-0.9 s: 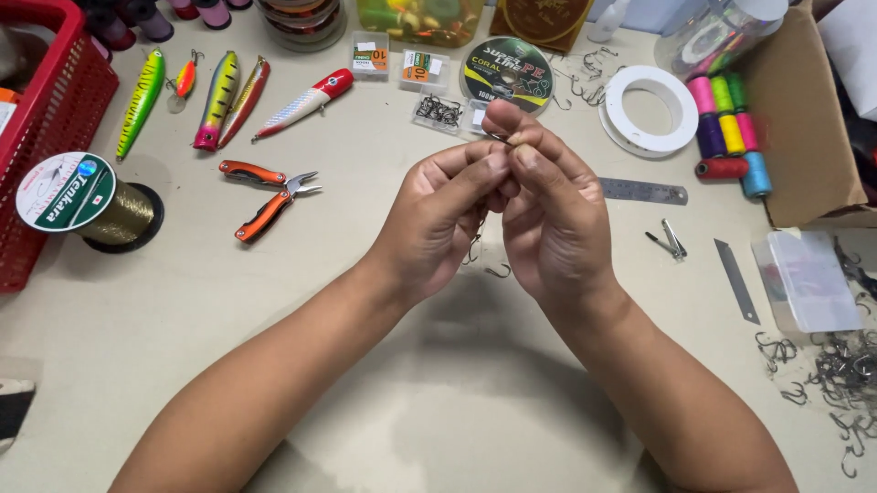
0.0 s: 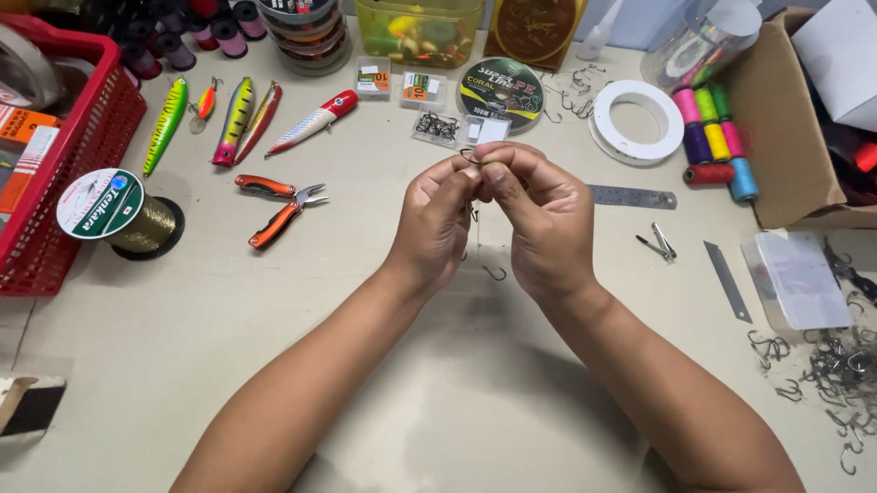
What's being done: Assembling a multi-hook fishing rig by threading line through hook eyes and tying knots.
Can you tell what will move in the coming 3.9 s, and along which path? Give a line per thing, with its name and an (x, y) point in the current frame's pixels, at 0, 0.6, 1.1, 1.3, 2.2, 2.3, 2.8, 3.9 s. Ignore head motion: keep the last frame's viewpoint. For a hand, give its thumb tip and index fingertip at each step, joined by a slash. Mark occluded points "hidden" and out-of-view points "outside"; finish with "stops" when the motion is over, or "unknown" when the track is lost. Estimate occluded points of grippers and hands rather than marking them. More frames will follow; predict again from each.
black fishing hook: (469, 156) (457, 158) (424, 204) (425, 208) (414, 233) (412, 235) (406, 241) (404, 240)
fishing line with tied hooks: (474, 212) (455, 222) (435, 242) (436, 243) (425, 249) (428, 254) (420, 239) (417, 237)
left hand: (519, 183)/(523, 176) (475, 183)/(479, 170) (416, 207)/(423, 199) (421, 212)/(424, 202) (401, 230)/(401, 236) (401, 232)/(403, 238) (395, 236)/(397, 247) (384, 242)/(391, 245)
right hand: (491, 167)/(485, 164) (475, 163)/(473, 161) (434, 199)/(431, 196) (434, 206)/(431, 205) (427, 232)/(425, 229) (426, 236)/(421, 231) (424, 242)/(430, 247) (426, 243)/(442, 254)

